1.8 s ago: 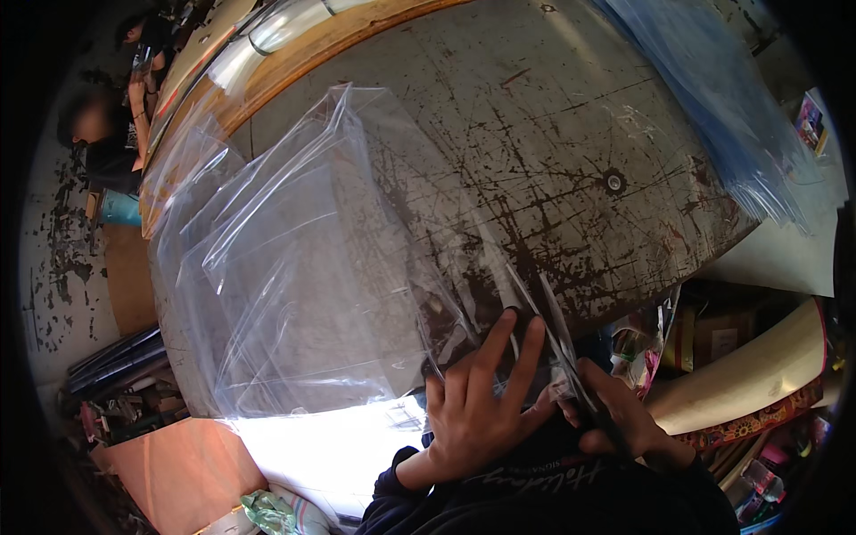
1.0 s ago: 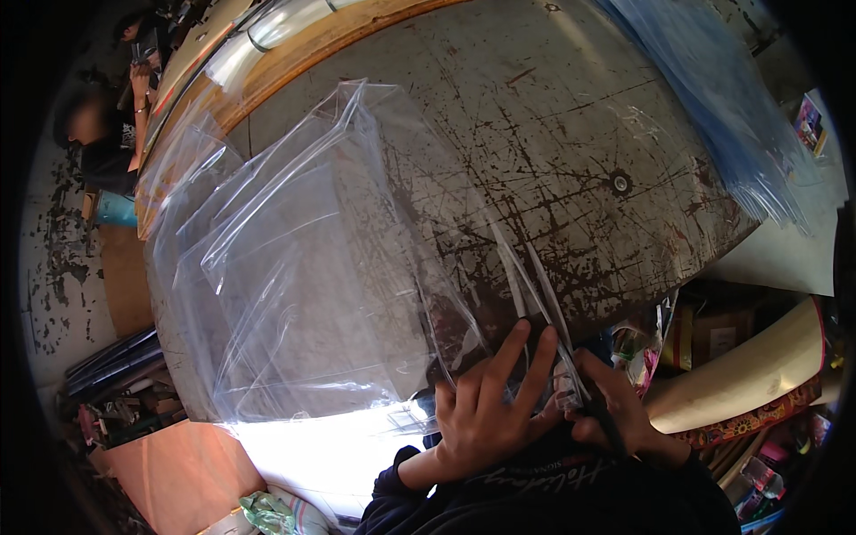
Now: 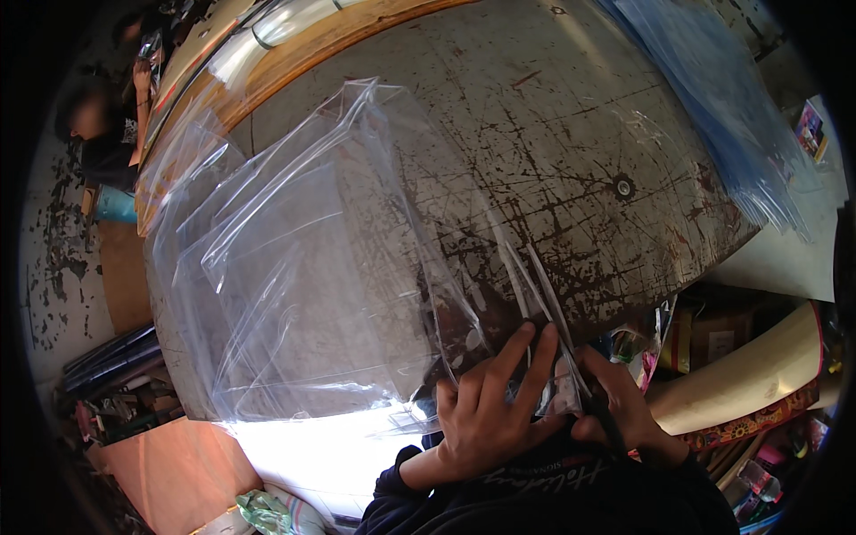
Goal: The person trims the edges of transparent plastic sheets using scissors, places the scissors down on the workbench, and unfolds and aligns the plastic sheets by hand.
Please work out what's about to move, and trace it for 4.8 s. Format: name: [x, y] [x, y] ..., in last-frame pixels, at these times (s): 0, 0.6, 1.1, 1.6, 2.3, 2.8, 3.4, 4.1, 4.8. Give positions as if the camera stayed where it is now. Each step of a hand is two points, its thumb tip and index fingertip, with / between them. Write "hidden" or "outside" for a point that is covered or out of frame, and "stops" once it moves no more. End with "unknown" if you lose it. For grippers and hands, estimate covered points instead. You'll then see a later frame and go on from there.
left hand: [567, 390]/[545, 331] [576, 393]/[544, 331] [570, 396]/[543, 334] [578, 402]/[545, 335] [561, 397]/[541, 330] [564, 398]/[547, 331] [547, 412]/[545, 329] [551, 415]/[543, 323] [602, 425]/[540, 329]

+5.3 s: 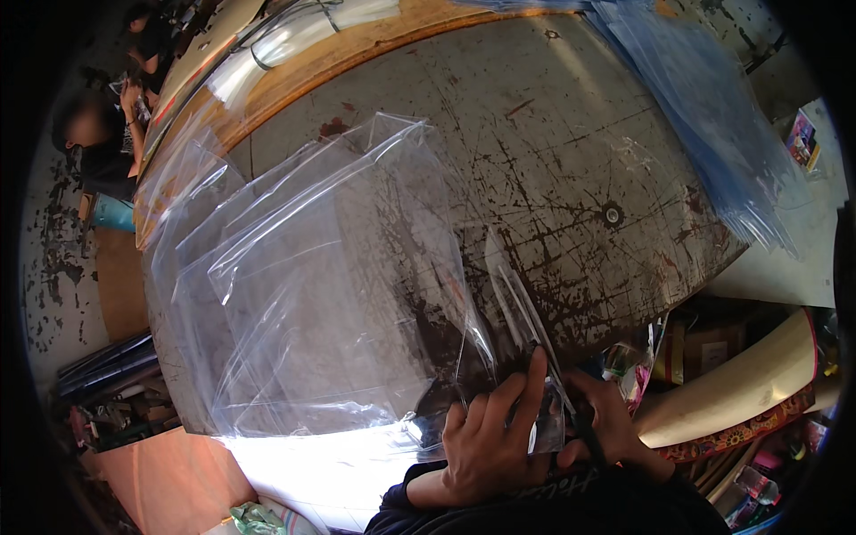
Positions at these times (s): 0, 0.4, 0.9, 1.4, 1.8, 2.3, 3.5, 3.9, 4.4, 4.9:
large black-handled scissors: [556, 374] [555, 374] [556, 372] [563, 370] [559, 375] [581, 364] [557, 376] [557, 378] stops
clear plastic sheet: [388, 281] [386, 281] [389, 282] [383, 283] [368, 286] [362, 282] [381, 292] [378, 291] [380, 278] [380, 280]
left hand: [554, 433]/[540, 360] [545, 434]/[530, 347] [589, 438]/[533, 355] [531, 436]/[518, 357] [482, 469]/[483, 359] [478, 474]/[479, 361] [443, 451]/[432, 399] [502, 442]/[535, 376] [508, 393]/[513, 321] [511, 401]/[518, 326]
right hand: [539, 470]/[548, 383] [548, 467]/[550, 384] [539, 465]/[548, 379] [556, 462]/[552, 378] [549, 454]/[547, 388] [570, 430]/[562, 382] [562, 438]/[535, 400] [562, 439]/[538, 398] [566, 449]/[534, 408] [562, 453]/[534, 409]

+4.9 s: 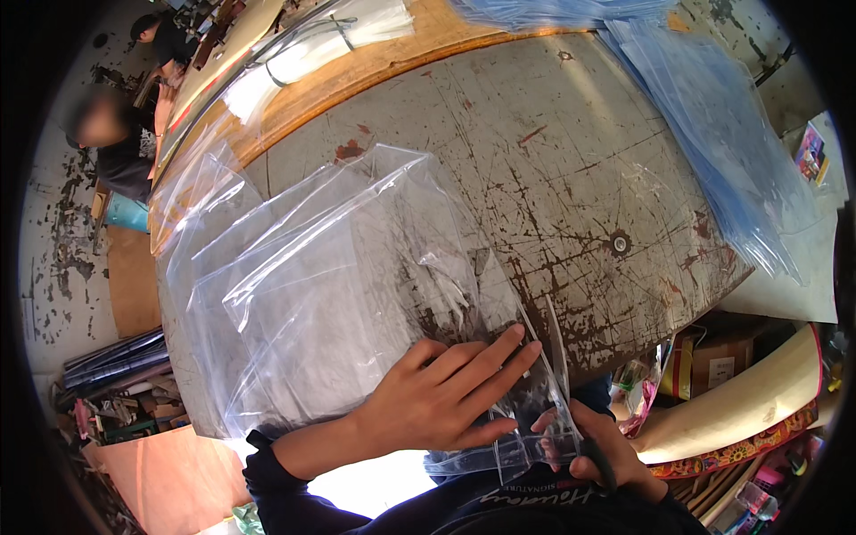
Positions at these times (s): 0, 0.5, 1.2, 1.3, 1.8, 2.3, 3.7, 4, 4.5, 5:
left hand: [516, 420]/[526, 349] [512, 416]/[525, 354] [503, 414]/[526, 357] [500, 417]/[526, 361] [497, 415]/[527, 367] [490, 412]/[532, 373] [475, 410]/[540, 381] [472, 411]/[536, 380] [485, 407]/[535, 374] [483, 406]/[534, 376]
right hand: [563, 471]/[539, 426] [557, 480]/[547, 437] [537, 487]/[542, 424] [535, 485]/[538, 424] [537, 488]/[541, 422] [536, 490]/[545, 420] [551, 488]/[551, 430] [545, 497]/[551, 428] [541, 497]/[552, 428] [537, 492]/[550, 403]

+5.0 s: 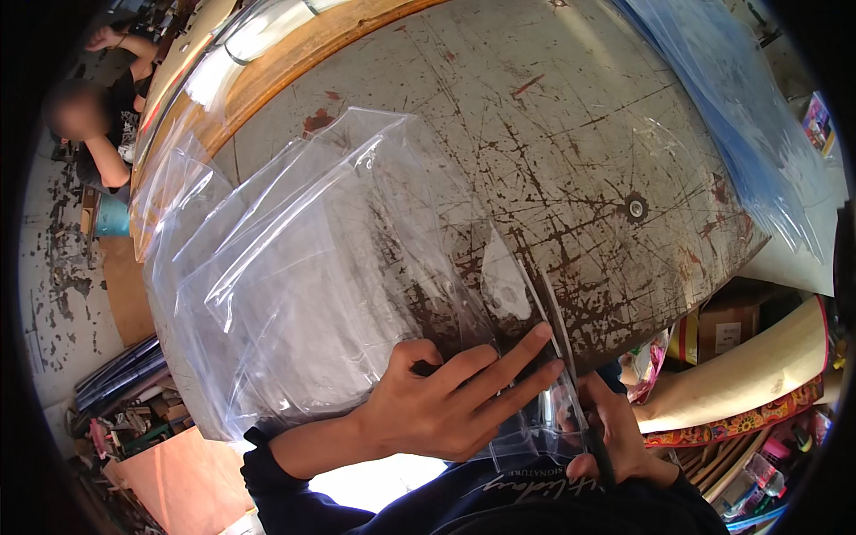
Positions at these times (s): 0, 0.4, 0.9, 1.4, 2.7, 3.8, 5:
large black-handled scissors: [571, 373] [569, 371] [573, 385] [573, 378] [574, 373] [571, 371] [640, 188]
left hand: [489, 393]/[543, 359] [487, 393]/[544, 359] [473, 400]/[541, 354] [480, 386]/[541, 352] [477, 389]/[540, 354] [476, 397]/[541, 359] [472, 389]/[522, 366]
right hand: [550, 483]/[560, 382] [549, 481]/[564, 392] [550, 479]/[556, 404] [545, 480]/[558, 399] [549, 479]/[562, 388] [545, 470]/[557, 385] [659, 276]/[687, 204]

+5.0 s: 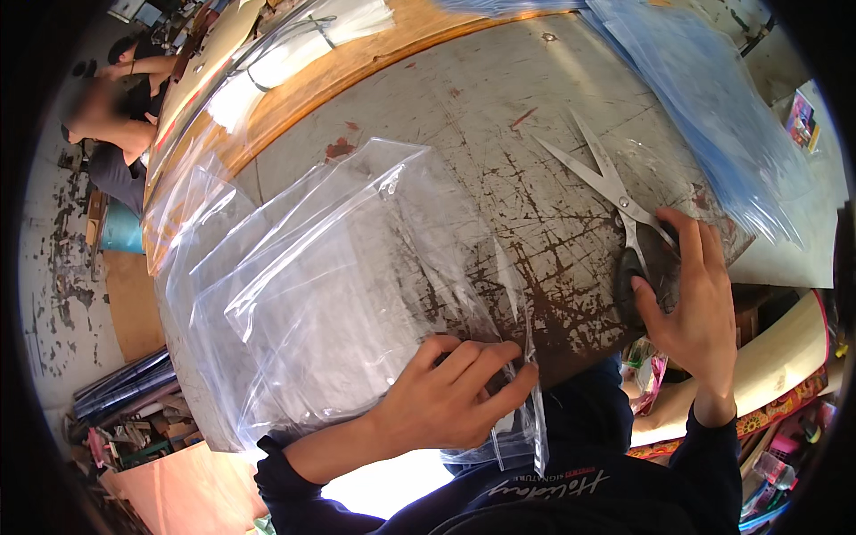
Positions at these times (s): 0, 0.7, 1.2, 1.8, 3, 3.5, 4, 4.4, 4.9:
clear plastic sheet: [383, 294] [383, 294] [388, 292] [386, 289] [397, 290] [468, 197] [703, 102] [707, 110] [707, 110]
clear plastic sheet: [317, 300] [317, 300] [317, 300] [317, 300] [317, 300] [317, 300] [317, 300] [330, 296] [346, 306]
left hand: [480, 394]/[525, 369] [491, 386]/[523, 372] [503, 381]/[512, 384] [503, 387]/[518, 393] [456, 401]/[501, 343] [435, 438]/[434, 393] [437, 406]/[387, 320] [442, 388]/[397, 312] [451, 417]/[426, 339]
right hand: [646, 282]/[667, 214] [557, 347]/[541, 330] [532, 255]/[522, 242] outside [457, 251]/[447, 166] outside/[530, 3] [812, 205]/[804, 197] unknown

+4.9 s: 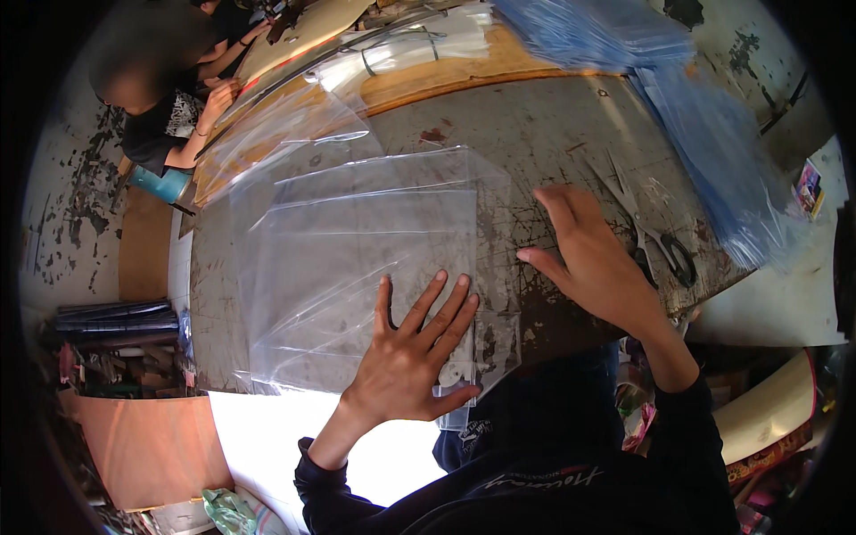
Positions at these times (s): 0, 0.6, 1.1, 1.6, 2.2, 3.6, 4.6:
large black-handled scissors: [637, 221] [637, 221] [637, 221] [637, 221] [651, 222] [667, 283] [660, 273]
clear plastic sheet: [395, 272] [385, 261] [340, 236] [407, 271] [401, 244] [445, 245] [466, 245]
left hand: [473, 387]/[473, 301] [467, 366]/[466, 317] [420, 408]/[427, 384] [347, 415]/[373, 412] [554, 370]/[555, 329] [573, 339]/[576, 345] [592, 380]/[595, 348]
right hand: [527, 251]/[543, 190] [605, 307]/[646, 248] [628, 263]/[647, 227] [632, 264]/[646, 233] [656, 263]/[662, 240] [623, 397]/[648, 318] [607, 355]/[629, 310]

